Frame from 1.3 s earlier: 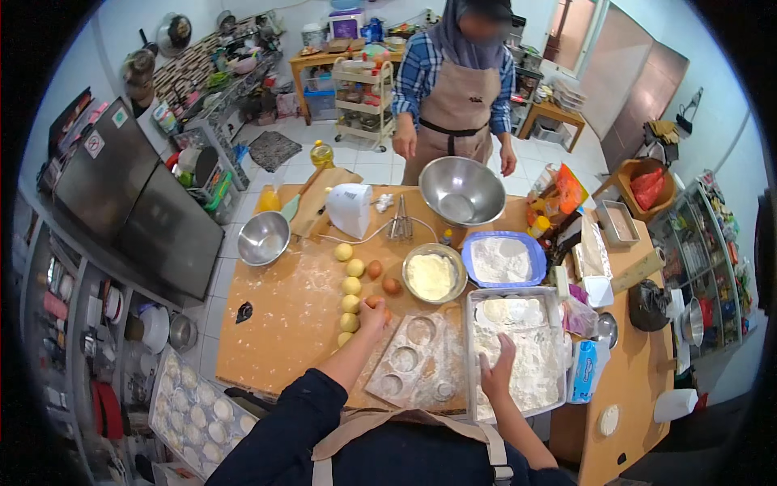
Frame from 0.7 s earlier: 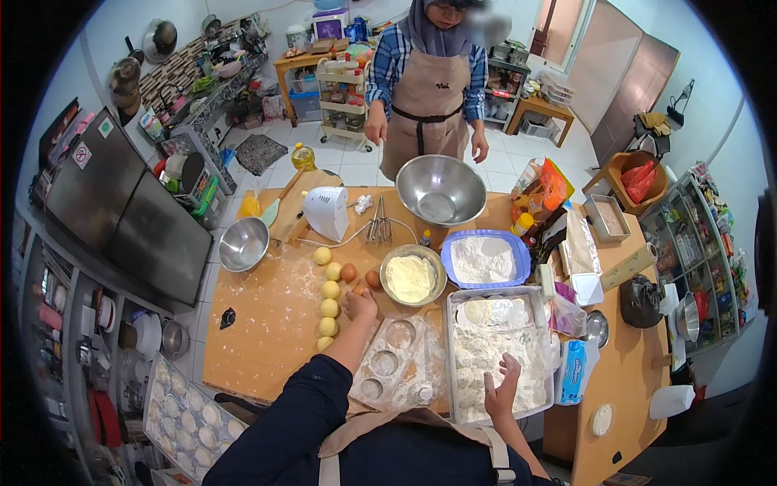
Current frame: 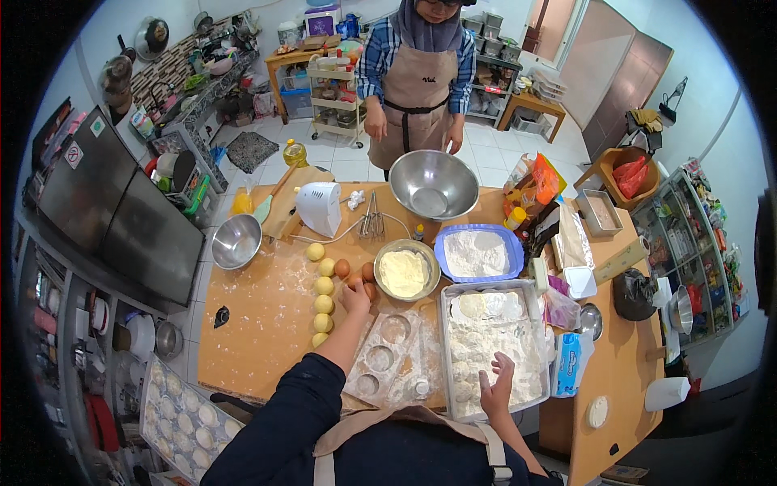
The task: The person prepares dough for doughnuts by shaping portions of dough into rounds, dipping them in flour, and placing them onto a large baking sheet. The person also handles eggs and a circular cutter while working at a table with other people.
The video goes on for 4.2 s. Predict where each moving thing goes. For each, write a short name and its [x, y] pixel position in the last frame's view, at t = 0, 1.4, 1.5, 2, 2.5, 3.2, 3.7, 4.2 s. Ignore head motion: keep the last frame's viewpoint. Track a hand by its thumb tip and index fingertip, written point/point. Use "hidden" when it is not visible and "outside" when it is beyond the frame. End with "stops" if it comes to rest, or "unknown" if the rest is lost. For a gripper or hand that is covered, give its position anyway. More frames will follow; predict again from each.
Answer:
flour-coated dough round: hidden hidden hidden [500, 348] [477, 345] [394, 354] stops
left hand: [359, 278]/[347, 283] [294, 378]/[289, 363] [291, 384]/[284, 367] [289, 394]/[278, 372] [365, 404]/[374, 386] [371, 409]/[374, 393] [370, 408]/[382, 387] [380, 404]/[396, 385]
right hand: [481, 373]/[497, 355] [465, 328]/[489, 323] [465, 326]/[484, 325] [495, 348]/[500, 337] [476, 344]/[479, 329] [393, 361]/[394, 348] [419, 374]/[420, 359] [432, 376]/[427, 366]

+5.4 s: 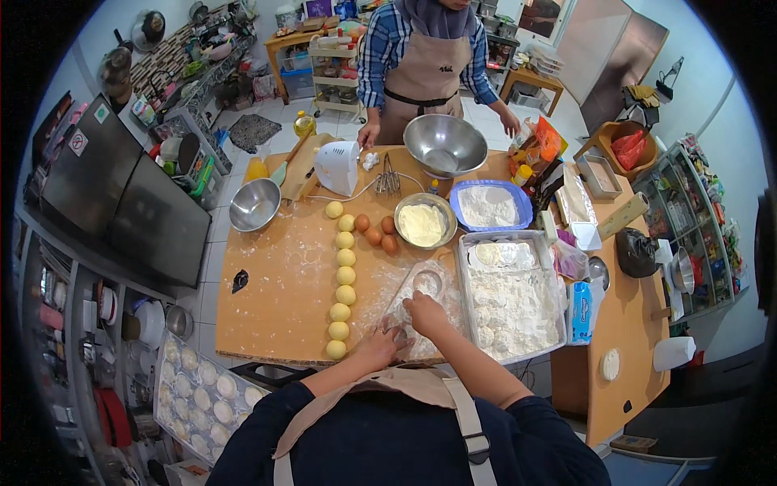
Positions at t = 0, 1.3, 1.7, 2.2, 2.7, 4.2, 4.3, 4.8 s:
right hand: [416, 313]/[409, 308] [426, 302]/[419, 296] [419, 313]/[412, 309] [417, 315]/[412, 311] [426, 305]/[419, 300] [423, 303]/[414, 297] [427, 301]/[418, 297] [418, 313]/[412, 311]

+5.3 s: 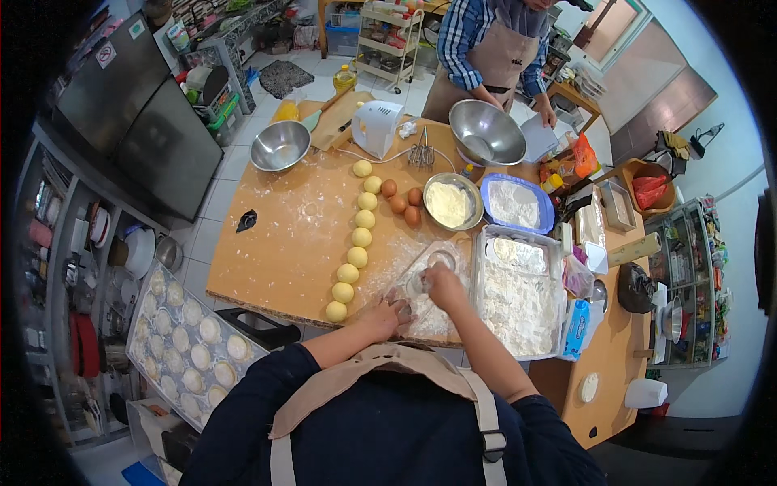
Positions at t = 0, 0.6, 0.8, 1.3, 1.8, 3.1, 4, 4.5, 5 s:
small round dough press: [422, 281] [414, 289] [415, 287] [456, 297] [456, 314] stops
flour-coated dough round: [415, 287] [415, 287] [415, 287] [415, 287] [413, 287] hidden [235, 361] [200, 395] [203, 396]
left hand: [398, 332]/[415, 317] [396, 334]/[415, 318] [397, 332]/[415, 316] [410, 334]/[414, 297] [411, 331]/[400, 288] [407, 330]/[390, 289] [228, 364]/[228, 356] [195, 395]/[196, 392] [200, 395]/[199, 393]
right hand: [432, 285]/[425, 277] [426, 291]/[419, 287] [424, 292]/[417, 287] [461, 297]/[456, 291] [457, 300]/[456, 289] [452, 292]/[452, 282] [251, 362]/[242, 335] [265, 353]/[261, 327] [267, 356]/[264, 330]

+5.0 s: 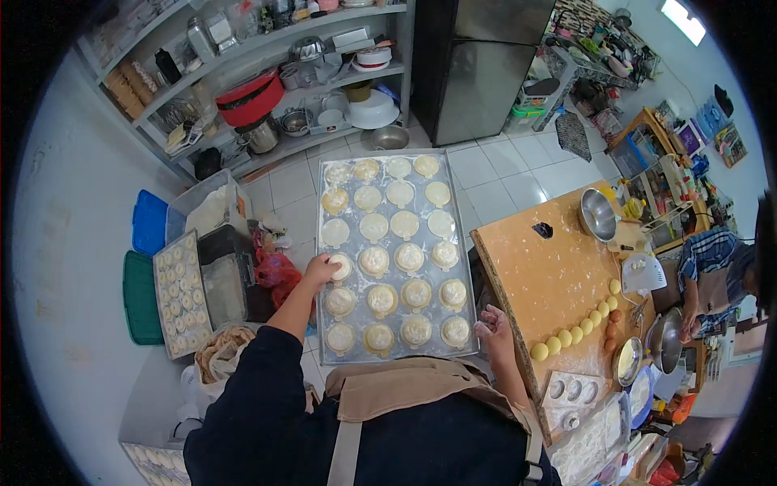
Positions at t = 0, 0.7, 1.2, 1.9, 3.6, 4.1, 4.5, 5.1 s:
flour-coated dough round: hidden hidden hidden hidden [566, 456] [577, 456] [567, 384] [559, 383]
left hand: [342, 263]/[337, 260] [354, 295]/[338, 257] [356, 300]/[341, 260] [351, 282]/[337, 245] [535, 395]/[560, 366] [531, 388]/[561, 366] [533, 389]/[561, 365] [538, 389]/[566, 365]
right hand: [476, 325]/[489, 306] [472, 327]/[485, 310] [470, 327]/[483, 310] [514, 335]/[520, 326] [563, 461]/[576, 455] [580, 457]/[585, 452] [564, 390]/[571, 379] [556, 426]/[559, 422]

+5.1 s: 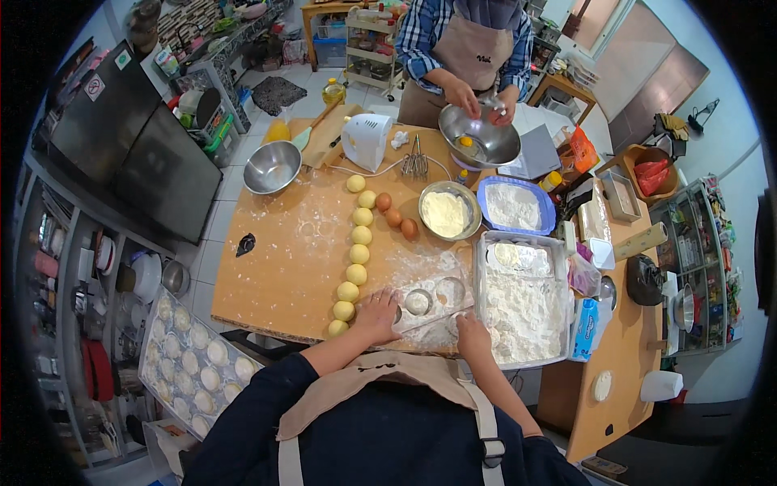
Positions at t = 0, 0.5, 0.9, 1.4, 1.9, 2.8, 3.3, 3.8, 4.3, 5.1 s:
small round dough press: [456, 327] [436, 307] [411, 304] [413, 305] [422, 290] [413, 303] [412, 304] [421, 299] [412, 304] [413, 303]
right hand: [463, 331]/[461, 325] [448, 312]/[441, 301] [428, 305]/[420, 301] [428, 305]/[421, 301] [439, 292]/[431, 285] [427, 305]/[420, 301] [426, 306]/[418, 302] [441, 298]/[431, 290] [427, 303]/[420, 300] [427, 306]/[422, 303]

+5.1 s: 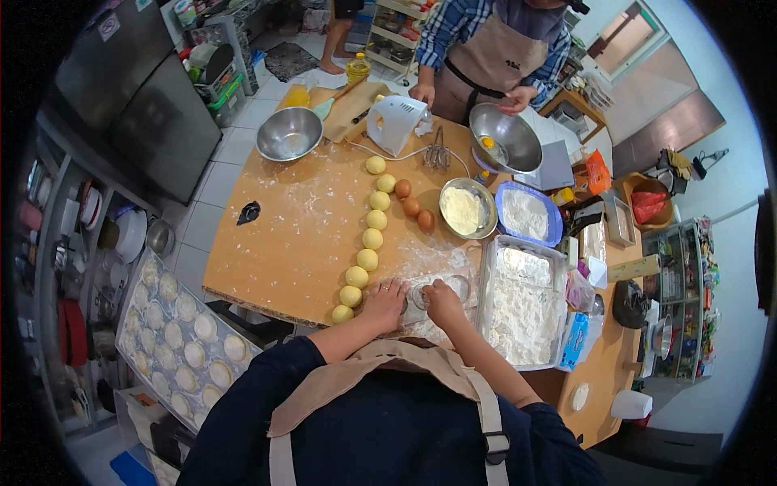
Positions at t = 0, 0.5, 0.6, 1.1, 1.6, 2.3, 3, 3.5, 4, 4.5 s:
small round dough press: [421, 296] [425, 295] [423, 295] [418, 297] [428, 291] [419, 296] [432, 287] [418, 296] [458, 315] [456, 328]
right hand: [431, 300]/[426, 296] [438, 299]/[430, 292] [434, 300]/[426, 293] [426, 300]/[423, 297] [434, 293]/[429, 290] [430, 299]/[422, 293] [445, 291]/[434, 280] [430, 297]/[423, 294] [464, 316]/[458, 308] [470, 314]/[473, 307]

